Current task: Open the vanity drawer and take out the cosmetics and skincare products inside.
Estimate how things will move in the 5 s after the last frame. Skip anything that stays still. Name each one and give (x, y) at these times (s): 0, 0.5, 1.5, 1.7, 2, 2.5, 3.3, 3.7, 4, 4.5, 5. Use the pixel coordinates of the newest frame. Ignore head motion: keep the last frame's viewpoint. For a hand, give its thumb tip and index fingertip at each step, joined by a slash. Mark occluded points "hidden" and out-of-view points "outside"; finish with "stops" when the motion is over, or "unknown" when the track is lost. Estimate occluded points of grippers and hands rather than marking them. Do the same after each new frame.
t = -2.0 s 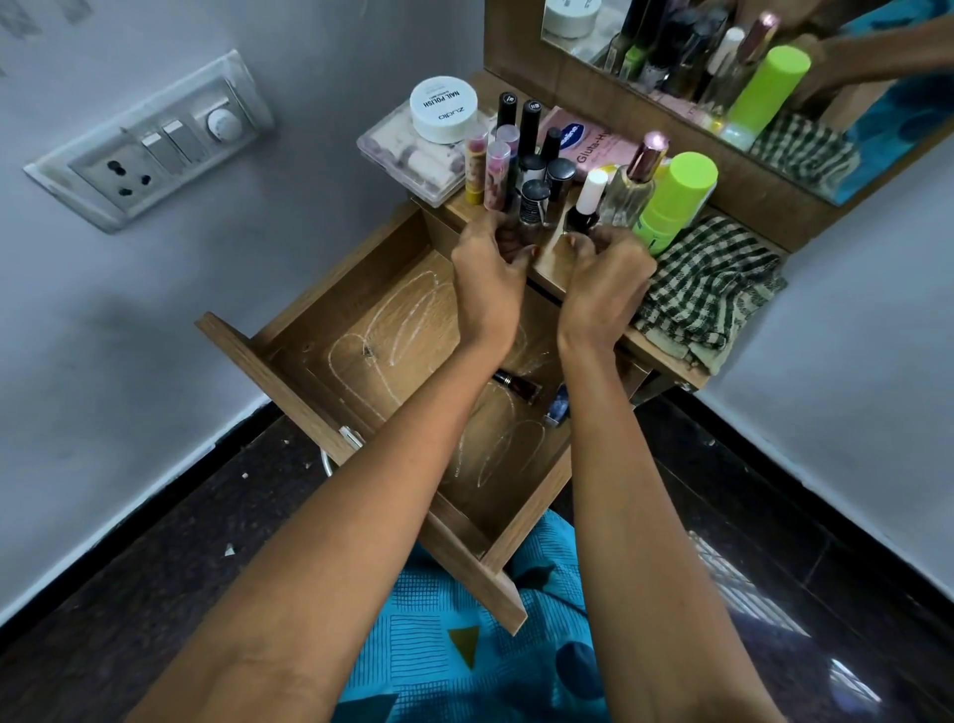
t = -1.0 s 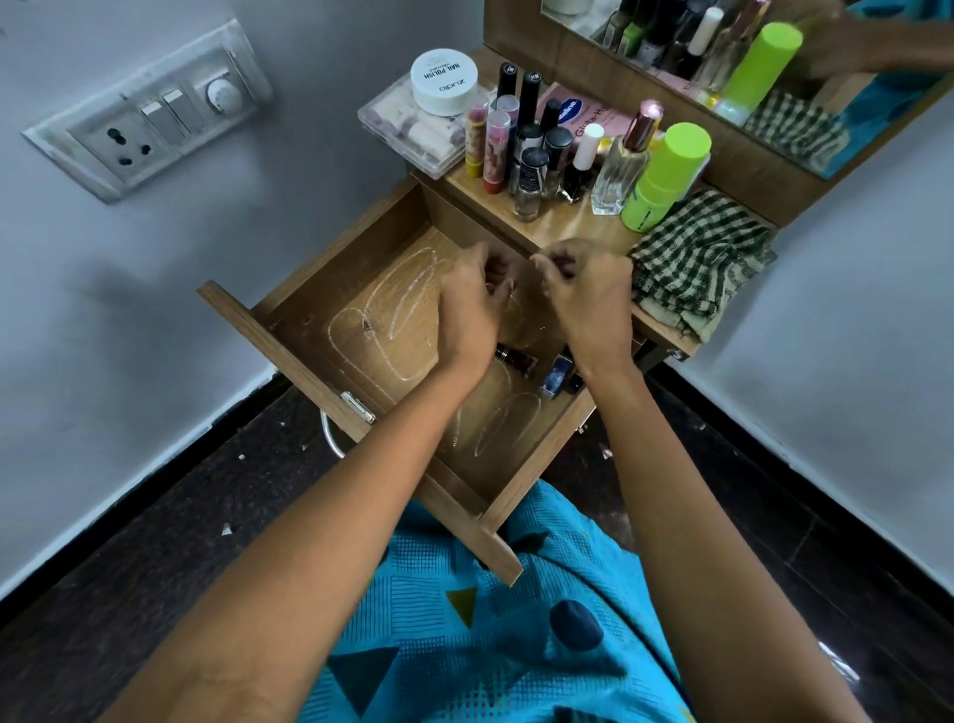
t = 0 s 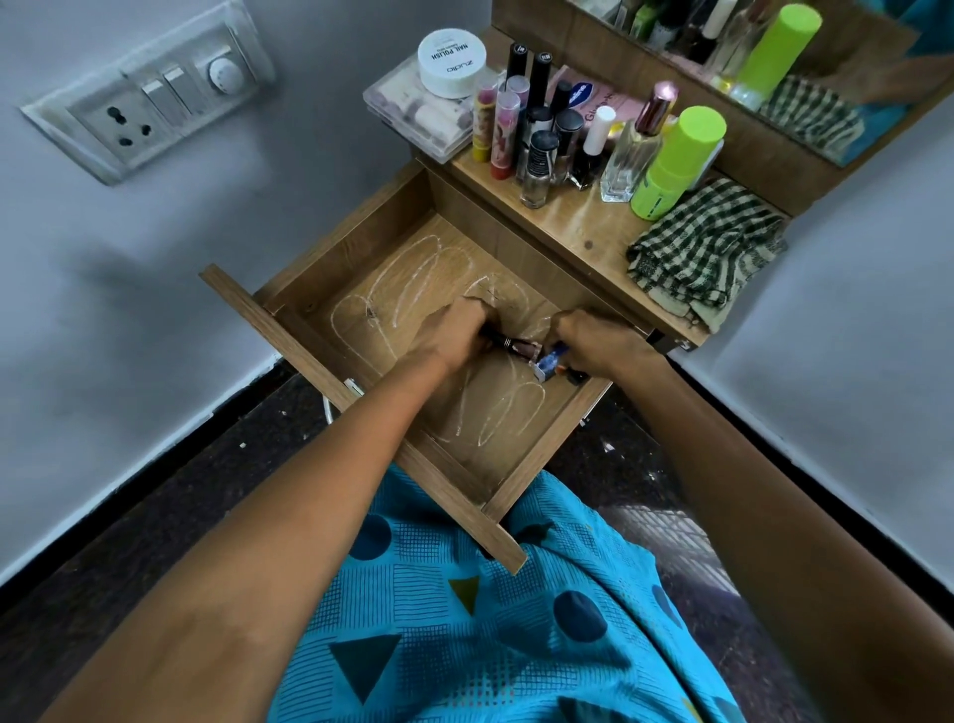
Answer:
black nail polish bottle: (514, 344) (483, 296) (570, 175) stops
blue nail polish bottle: (550, 359) (530, 347) (596, 180) (596, 177) stops
peach nail polish bottle with black cap: (577, 376) (577, 376) (577, 376) (577, 376) (577, 376) (577, 376) hidden hidden hidden (561, 290) (617, 199)
left hand: (484, 341)/(495, 336) (487, 290)/(491, 265) (580, 136)/(584, 102) (580, 129)/(583, 98) (575, 141)/(582, 108) (550, 204)/(551, 185) (434, 384)/(410, 353) (426, 392)/(407, 353) (427, 393)/(406, 353) (425, 391)/(405, 361) (426, 390)/(406, 362)
right hand: (557, 358)/(548, 348) (526, 345)/(528, 323) (608, 159)/(612, 131) (612, 152)/(614, 104) (610, 155)/(617, 103) (617, 196)/(620, 168) (580, 351)/(573, 327) (573, 343)/(566, 322) (558, 332)/(545, 313) (571, 271)/(564, 250) (639, 171)/(631, 153)

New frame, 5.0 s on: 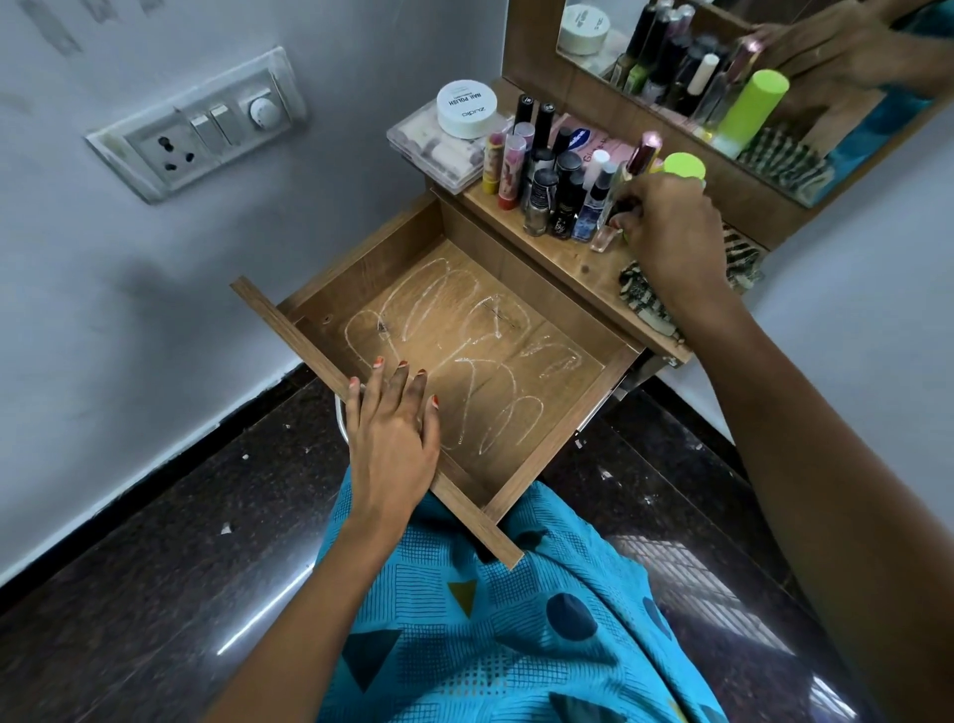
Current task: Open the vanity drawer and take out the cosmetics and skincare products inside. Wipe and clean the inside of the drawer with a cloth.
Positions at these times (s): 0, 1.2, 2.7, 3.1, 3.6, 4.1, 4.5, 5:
green and white checkered cloth: (698, 280) (676, 279) (593, 367) (504, 345) (458, 330) (463, 323) (481, 304) (449, 273)
left hand: (434, 395)/(415, 371) (621, 287)/(616, 251) (549, 354)/(548, 345) (474, 358)/(488, 333) (452, 355)/(437, 347) (333, 316)/(272, 280) (309, 330)/(251, 293) (309, 336)/(253, 295)
right hand: (629, 206)/(623, 190) (685, 257)/(704, 239) (601, 328)/(623, 315) (504, 311)/(513, 296) (467, 307)/(469, 272) (429, 343)/(449, 292) (450, 312)/(468, 266) (428, 270)/(429, 243)

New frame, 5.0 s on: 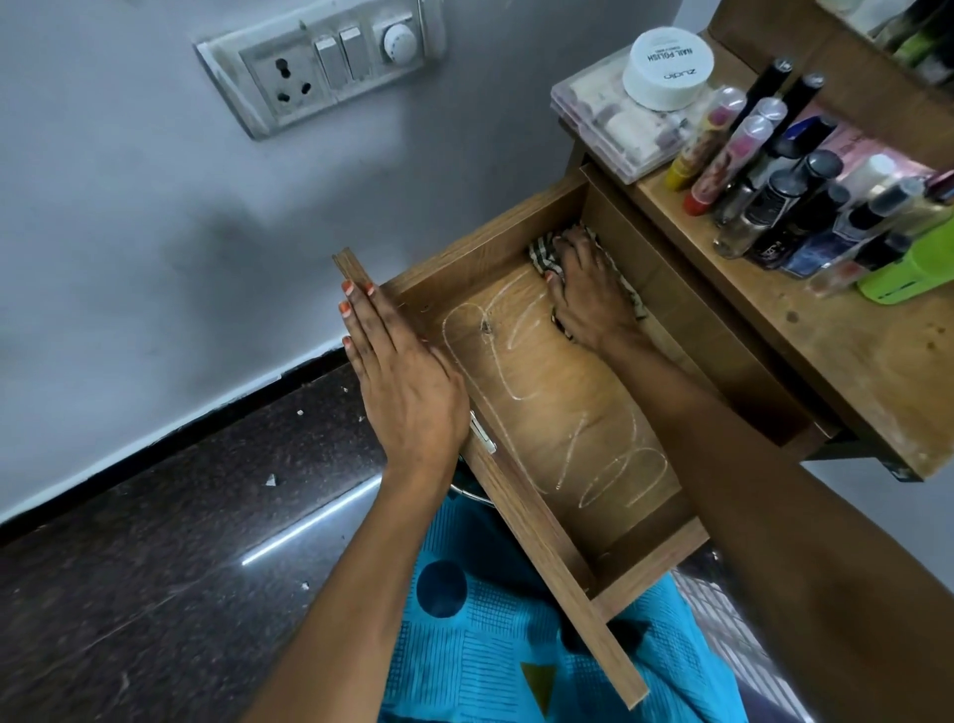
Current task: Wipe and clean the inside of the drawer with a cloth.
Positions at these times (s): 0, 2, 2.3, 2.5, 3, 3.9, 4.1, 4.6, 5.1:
green and white checkered cloth: (574, 276) (601, 326) (568, 280) (554, 288) (487, 334) (473, 350) (477, 354) (555, 468) (583, 338)
right hand: (552, 270)/(558, 236) (593, 315)/(600, 288) (553, 260)/(555, 240) (529, 283)/(524, 263) (448, 340)/(426, 316) (446, 335)/(424, 325) (458, 344)/(432, 335) (567, 494)/(521, 464) (583, 350)/(561, 300)

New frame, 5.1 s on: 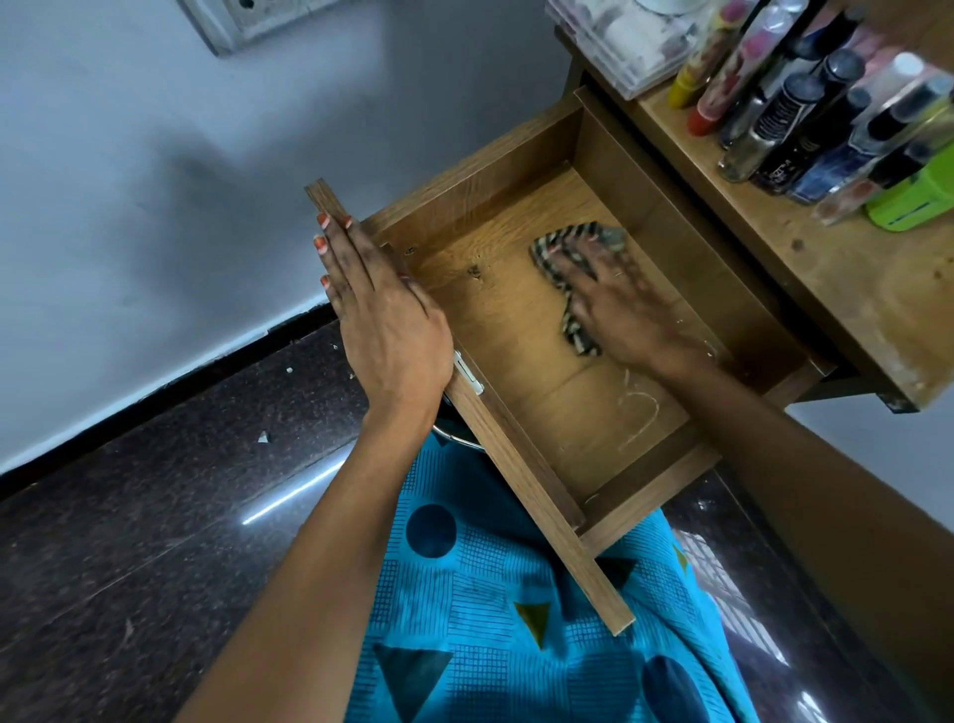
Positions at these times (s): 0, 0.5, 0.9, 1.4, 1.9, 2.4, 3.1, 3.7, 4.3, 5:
green and white checkered cloth: (577, 277) (503, 302) (527, 240) (599, 255) (644, 306) (592, 246) (540, 386) (643, 350) (549, 419) (454, 280)
right hand: (577, 290)/(555, 237) (472, 342)/(444, 291) (509, 250)/(497, 207) (600, 269)/(586, 221) (648, 321)/(629, 273) (600, 270)/(582, 212) (572, 411)/(522, 363) (644, 359)/(638, 310) (585, 454)/(537, 407) (442, 309)/(429, 268)

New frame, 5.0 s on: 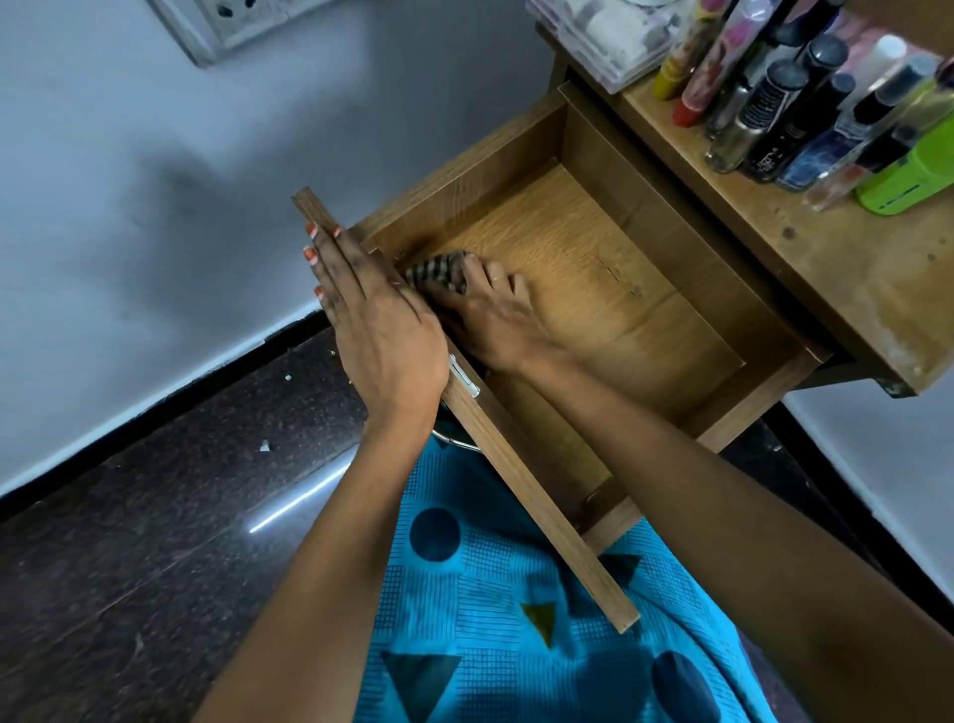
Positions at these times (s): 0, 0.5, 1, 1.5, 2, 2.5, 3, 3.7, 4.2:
green and white checkered cloth: (446, 282) (460, 260) (446, 266) (539, 208) (541, 214) (536, 224) (541, 226) (541, 221) (553, 275)
right hand: (435, 311)/(420, 271) (457, 262)/(437, 223) (434, 287)/(407, 242) (535, 202)/(534, 160) (556, 201)/(571, 148) (556, 187)/(567, 178) (562, 199)/(573, 171) (556, 191)/(568, 155) (569, 214)/(597, 184)

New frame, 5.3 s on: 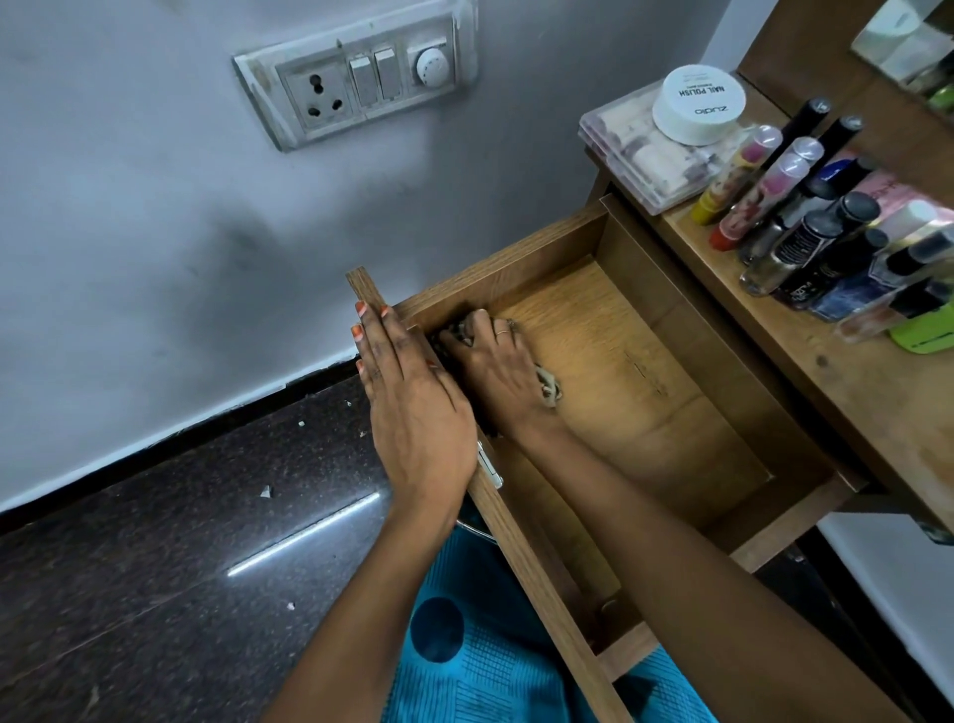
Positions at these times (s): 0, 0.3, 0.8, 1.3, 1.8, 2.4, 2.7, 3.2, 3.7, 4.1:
green and white checkered cloth: (501, 361) (485, 370) (549, 422) (593, 298) (664, 385) (687, 455) (682, 477) (658, 494) (676, 484) (612, 521)
right hand: (458, 355)/(442, 323) (461, 357)/(438, 332) (535, 457)/(492, 412) (592, 320)/(576, 268) (656, 418)/(675, 360) (692, 460)/(716, 454) (707, 452)/(701, 473) (677, 480)/(714, 439) (687, 489)/(718, 464) (638, 521)/(642, 489)

